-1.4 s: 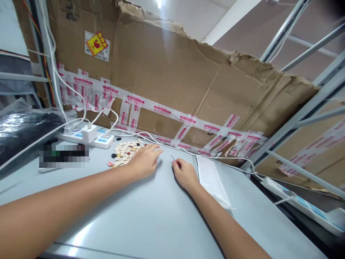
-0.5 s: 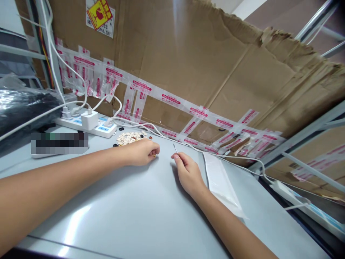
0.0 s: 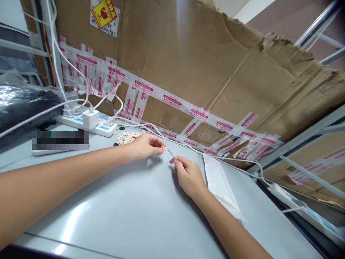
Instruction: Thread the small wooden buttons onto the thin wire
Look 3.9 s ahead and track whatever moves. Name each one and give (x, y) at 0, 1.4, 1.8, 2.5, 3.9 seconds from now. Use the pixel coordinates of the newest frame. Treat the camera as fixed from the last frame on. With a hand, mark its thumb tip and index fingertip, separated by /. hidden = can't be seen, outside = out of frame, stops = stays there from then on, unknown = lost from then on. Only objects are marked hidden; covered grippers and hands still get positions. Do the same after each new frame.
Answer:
purple-handled tool with metal tip: (172, 155) (168, 159) (167, 159) (168, 160) hidden
small yellow-brown wooden button: (163, 148) (164, 152) (165, 154) (165, 155) (169, 156)
left hand: (164, 152)/(165, 148) (162, 155)/(167, 152) (161, 155)/(168, 156) stops
right hand: (176, 160)/(168, 165) (170, 164)/(162, 163) (169, 164)/(168, 175) (171, 163)/(167, 173) unknown

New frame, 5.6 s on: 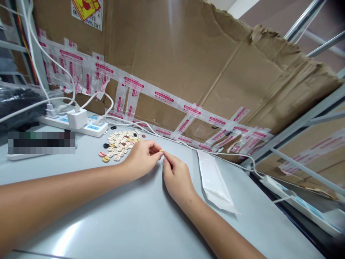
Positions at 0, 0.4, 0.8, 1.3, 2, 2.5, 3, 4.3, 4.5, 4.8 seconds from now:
purple-handled tool with metal tip: hidden hidden hidden hidden (177, 157) (184, 169) (184, 169) hidden hidden hidden
thin wire: hidden hidden hidden hidden hidden hidden (179, 144) (164, 159) (163, 161) (161, 164)
left hand: (163, 154)/(162, 154) (163, 152)/(163, 152) (165, 153)/(164, 153) (166, 156)/(164, 155) (158, 154)/(159, 152) (155, 154)/(158, 153) (156, 154)/(158, 154) (160, 157)/(163, 158) (158, 159)/(164, 160) (154, 161)/(161, 167)

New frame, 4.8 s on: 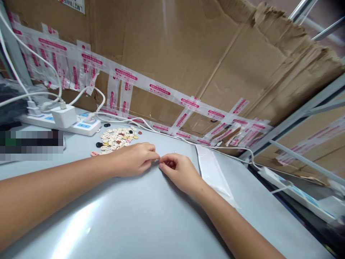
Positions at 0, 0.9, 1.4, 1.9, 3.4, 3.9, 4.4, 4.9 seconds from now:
small yellow-brown wooden button: (155, 154) (147, 153) stops
small pale wooden button: hidden hidden hidden hidden (158, 158) (160, 158) (160, 158) (165, 154)
left hand: (150, 159)/(158, 164) (146, 147)/(152, 146) (152, 167)/(153, 173) (132, 179)/(132, 179) (153, 159)/(155, 161) (157, 160)/(157, 158) (157, 161)/(158, 157) (159, 143)/(155, 123)
right hand: (161, 166)/(158, 166) (164, 163)/(161, 162) (166, 162)/(162, 160) (164, 163)/(160, 161) (156, 161)/(161, 159) (156, 161)/(161, 160) (158, 160)/(162, 158) (164, 155)/(169, 154)

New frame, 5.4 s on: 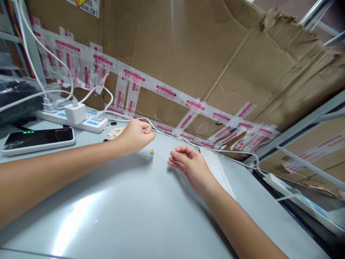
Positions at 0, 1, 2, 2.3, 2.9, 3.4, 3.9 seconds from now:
small yellow-brown wooden button: (152, 152) hidden (165, 151) stops
small pale wooden button: (172, 153) (172, 152) (168, 157) (167, 157) (166, 157) (167, 157) (168, 154)
left hand: (154, 137)/(139, 134) (155, 149)/(157, 153) (164, 153)/(167, 151) (165, 154)/(168, 154) (163, 155)/(166, 157) stops
right hand: (171, 152)/(176, 152) (170, 151)/(175, 152) (167, 156)/(171, 158) (165, 155)/(169, 158) stops

